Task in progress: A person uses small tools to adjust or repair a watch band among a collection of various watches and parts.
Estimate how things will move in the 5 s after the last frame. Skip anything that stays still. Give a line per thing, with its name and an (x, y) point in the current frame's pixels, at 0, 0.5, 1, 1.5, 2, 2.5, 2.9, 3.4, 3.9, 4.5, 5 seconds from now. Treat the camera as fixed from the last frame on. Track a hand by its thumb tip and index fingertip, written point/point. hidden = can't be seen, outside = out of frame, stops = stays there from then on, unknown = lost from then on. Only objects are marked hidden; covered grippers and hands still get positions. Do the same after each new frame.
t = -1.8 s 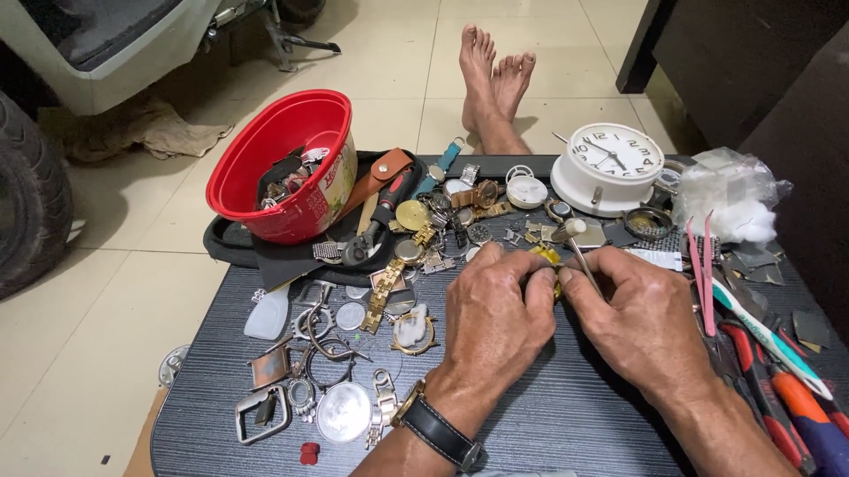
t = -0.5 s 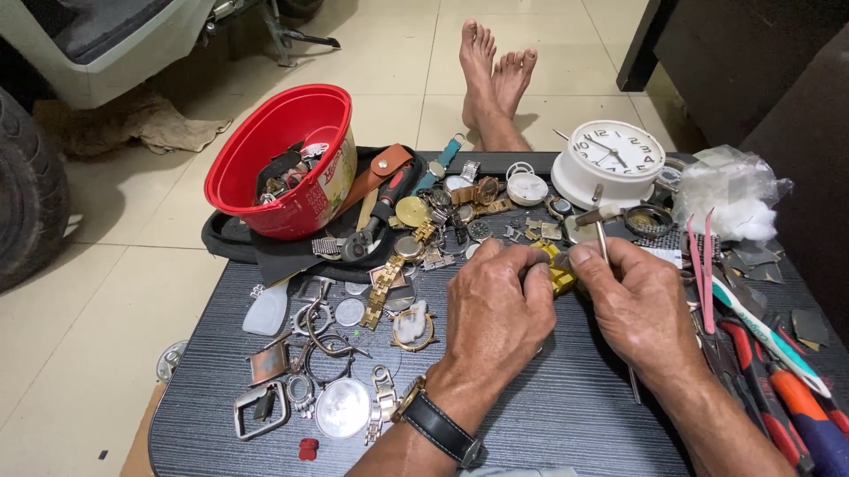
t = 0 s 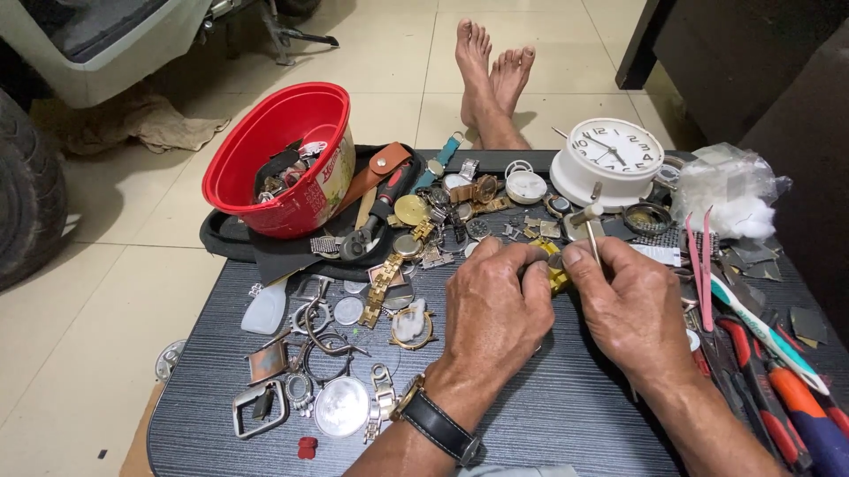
small watchmaker's hammer: (593, 242) (589, 242) (582, 243) (580, 243) (617, 240) (604, 248) (593, 254) (610, 244) (609, 241) (583, 239) (571, 236)
right hand: (574, 255)/(568, 270) (574, 261)/(568, 264) (573, 261)/(578, 275) (569, 270)/(564, 264) (598, 258)/(590, 264) (594, 271)/(598, 284) (589, 275)/(591, 286) (599, 263)/(604, 276) (603, 258)/(609, 274) (580, 259)/(595, 284) (574, 256)/(589, 273)

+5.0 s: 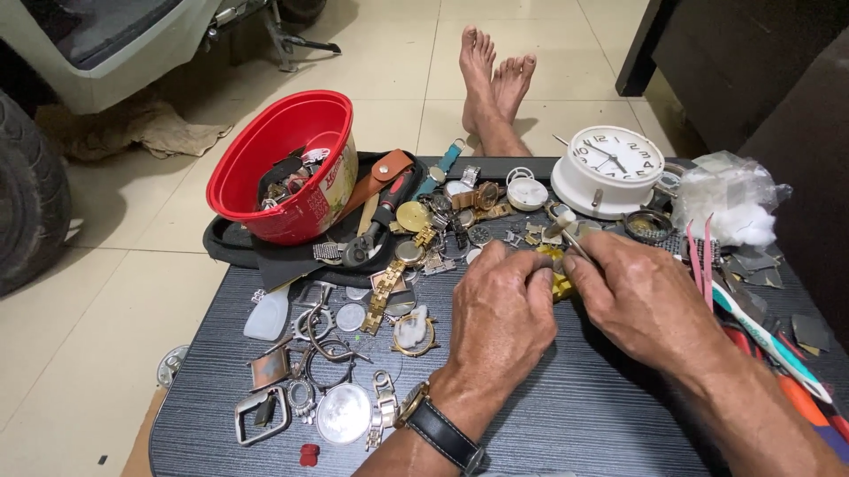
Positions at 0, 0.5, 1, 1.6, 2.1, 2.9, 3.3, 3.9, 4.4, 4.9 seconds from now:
small watchmaker's hammer: (573, 244) (558, 246) (564, 245) (589, 249) (592, 246) (586, 251) (581, 253) (589, 248) stops
thin metal pin punch: hidden hidden hidden hidden hidden (536, 246) (526, 242) (528, 231) (530, 221) (533, 228)
left hand: (543, 273)/(546, 270) (540, 274)/(544, 271) (540, 277)/(547, 270) (544, 276)/(548, 265) (539, 272)/(547, 262) (530, 224)/(522, 198) (545, 242)/(539, 212) (531, 233)/(520, 228) (534, 233)/(531, 222) (543, 240)/(535, 232)
right hand: (576, 264)/(591, 281) (565, 273)/(574, 283) (564, 271)/(574, 287) (573, 272)/(575, 278) (574, 267)/(569, 272) (590, 274)/(587, 257) (587, 275)/(584, 257) (594, 273)/(597, 242) stops

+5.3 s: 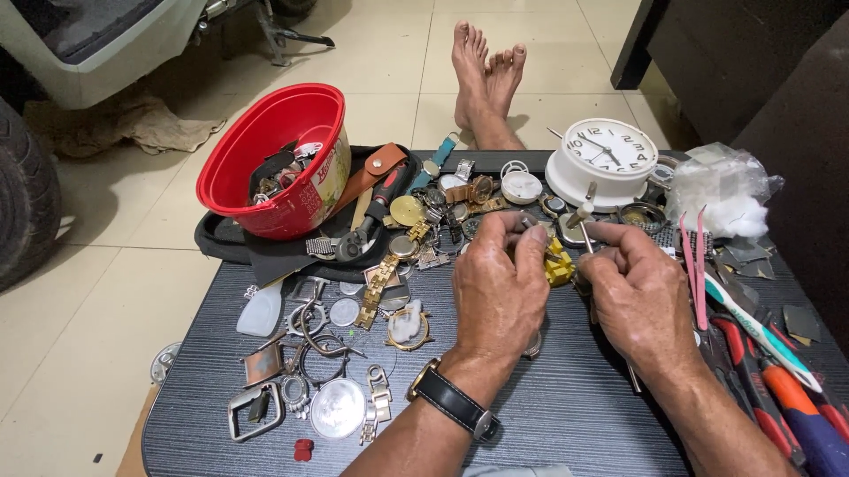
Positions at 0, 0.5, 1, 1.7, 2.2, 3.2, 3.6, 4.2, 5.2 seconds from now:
small watchmaker's hammer: (588, 241) (588, 240) (588, 240) (573, 234) (572, 231) (570, 237) stops
thin metal pin punch: (528, 221) (537, 225) (537, 227) (519, 227) (499, 221) (516, 224) stops
left hand: (537, 234)/(530, 227) (543, 237)/(537, 225) (545, 236)/(537, 227) (532, 239)/(524, 225) (504, 230)/(507, 217) (520, 232)/(520, 225) (522, 231)/(523, 224) stops
right hand: (590, 264)/(593, 234) (594, 262)/(593, 233) (577, 258)/(590, 233) (560, 254)/(571, 232) (564, 243)/(577, 236) (550, 251)/(562, 249) (544, 250)/(560, 252) (564, 247)/(562, 249) (563, 259)/(563, 251)

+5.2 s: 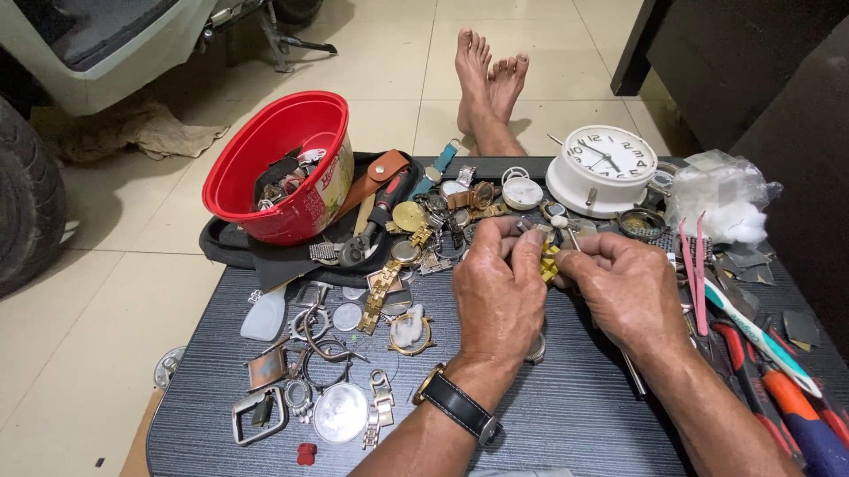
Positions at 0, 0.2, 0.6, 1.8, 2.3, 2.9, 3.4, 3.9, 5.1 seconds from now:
left hand: (527, 234)/(524, 225) (528, 234)/(525, 225) (527, 235)/(525, 227) (522, 236)/(518, 222) (532, 259)/(530, 251) stops
right hand: (564, 264)/(563, 255) (563, 264)/(562, 255) (562, 264)/(560, 258) (575, 258)/(567, 248) (579, 270)/(582, 252) (579, 269)/(574, 262) (579, 258)/(574, 239) (579, 257)/(575, 242) (559, 258)/(562, 252)

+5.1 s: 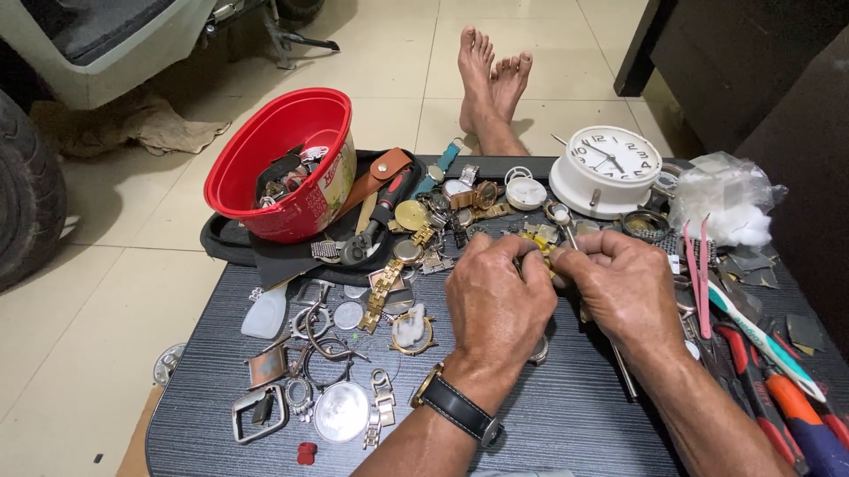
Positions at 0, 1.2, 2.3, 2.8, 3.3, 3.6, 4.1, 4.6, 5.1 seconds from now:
small watchmaker's hammer: (572, 238) (573, 244) (583, 241) (576, 242) (579, 243) (589, 244) stops
left hand: (529, 258)/(535, 253) (525, 255)/(531, 245) (538, 252)/(531, 252) (532, 242)/(531, 240) (522, 236)/(517, 214) (521, 231)/(522, 223) (529, 235)/(533, 230) stops
right hand: (562, 259)/(565, 252) (581, 254)/(583, 263) (588, 256)/(585, 278) (576, 258)/(572, 268) (580, 261)/(575, 266) (584, 262)/(582, 261) stops

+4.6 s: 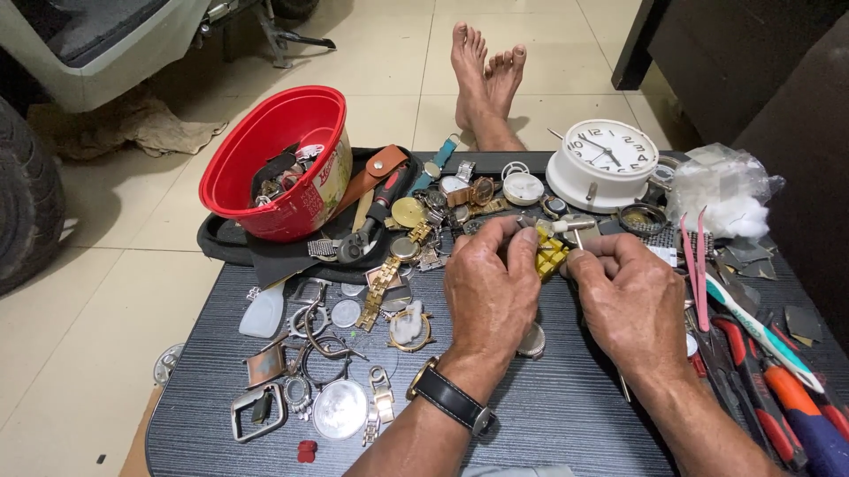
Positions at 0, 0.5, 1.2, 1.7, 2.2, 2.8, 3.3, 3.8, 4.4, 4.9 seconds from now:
small watchmaker's hammer: (580, 242) (582, 243) (580, 242) (580, 242) (587, 248) (592, 218) (590, 212) (589, 211) (587, 226) (571, 242)
thin metal pin punch: (527, 221) (526, 220) (527, 221) (527, 222) (544, 225) (554, 228) (553, 229) (553, 235) hidden hidden
left hand: (529, 236)/(532, 232) (525, 234)/(529, 228) (527, 234)/(529, 226) (527, 233)/(529, 225) (537, 231)/(540, 221) (548, 244)/(551, 233) (547, 243)/(551, 239) (543, 249)/(553, 240) (544, 253)/(541, 246) (532, 250)/(535, 245)
right hand: (576, 263)/(579, 258) (577, 262)/(581, 254) (570, 260)/(583, 245) (572, 263)/(581, 245) (568, 264)/(577, 251) (600, 231)/(596, 218) (599, 225)/(597, 215) (601, 219)/(596, 220) (583, 243)/(581, 245) (568, 269)/(563, 257)

